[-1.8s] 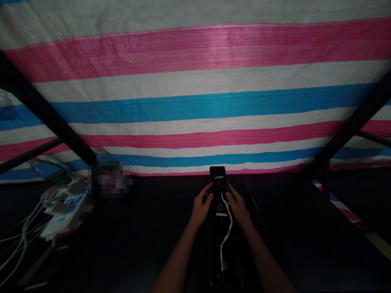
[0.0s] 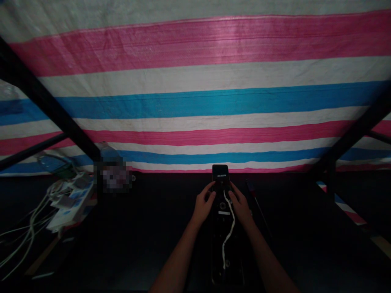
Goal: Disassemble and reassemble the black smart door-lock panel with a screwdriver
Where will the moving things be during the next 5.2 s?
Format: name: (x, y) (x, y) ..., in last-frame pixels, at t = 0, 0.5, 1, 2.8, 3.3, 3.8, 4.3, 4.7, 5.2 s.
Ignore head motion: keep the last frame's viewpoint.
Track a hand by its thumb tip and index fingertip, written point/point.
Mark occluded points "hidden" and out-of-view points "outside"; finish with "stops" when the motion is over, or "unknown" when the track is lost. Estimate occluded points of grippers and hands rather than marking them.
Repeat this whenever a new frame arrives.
screwdriver with purple and red handle: (255, 198) (255, 198) (255, 198) (255, 198) (255, 198) (254, 191) (238, 191) (224, 197) (227, 198)
left hand: (215, 192)/(215, 183) (215, 193)/(214, 182) (215, 193)/(210, 179) (209, 200)/(213, 193) (210, 203)/(214, 197) (214, 214)/(208, 198) (215, 214)/(214, 200) (215, 215)/(216, 202) (216, 207)/(220, 203)
right hand: (229, 190)/(228, 181) (229, 191)/(229, 182) (229, 192)/(229, 182) outside (264, 209)/(264, 210) (252, 202)/(254, 212) (220, 203)/(216, 205) (217, 206)/(212, 208) (214, 202)/(213, 205)

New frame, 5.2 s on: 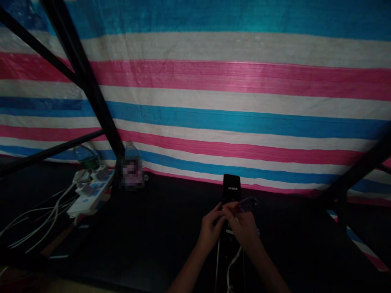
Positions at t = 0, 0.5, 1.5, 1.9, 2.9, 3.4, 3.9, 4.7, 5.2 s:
screwdriver with purple and red handle: (237, 208) (221, 217) (232, 203) (228, 204) (229, 203) stops
right hand: (225, 209)/(223, 213) (225, 219)/(215, 215) (228, 210)/(221, 212) (226, 210)/(220, 213) (224, 208)/(223, 209) (224, 209)/(224, 209) (227, 207)/(223, 205) stops

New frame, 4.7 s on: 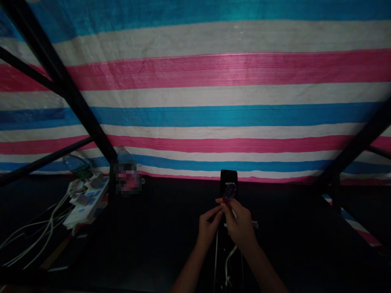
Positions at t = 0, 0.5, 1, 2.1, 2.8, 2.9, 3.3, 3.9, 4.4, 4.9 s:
screwdriver with purple and red handle: (227, 199) (228, 198) (249, 202) (238, 206) (236, 207) (235, 207) (234, 205) (232, 209) (237, 205) (238, 204)
right hand: (224, 204)/(217, 202) (224, 204)/(218, 203) (238, 206)/(232, 205) (231, 208)/(225, 210) (230, 210)/(223, 212) (229, 210)/(222, 212) (228, 210)/(220, 209) (226, 210)/(218, 211) (230, 206)/(223, 208) (230, 206)/(223, 207)

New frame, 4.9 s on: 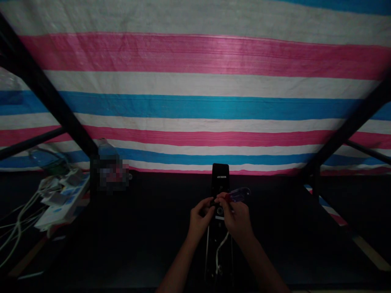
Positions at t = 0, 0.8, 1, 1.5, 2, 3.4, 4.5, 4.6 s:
screwdriver with purple and red handle: (229, 198) (217, 200) (216, 199) (218, 196) (218, 203) (217, 196) (220, 196) (218, 199)
right hand: (221, 200)/(214, 202) (215, 204)/(206, 205) (212, 204)/(206, 204) (214, 202)/(207, 201) (213, 206)/(204, 205) (214, 203)/(207, 202) (216, 202)/(209, 199) (214, 203)/(210, 200)

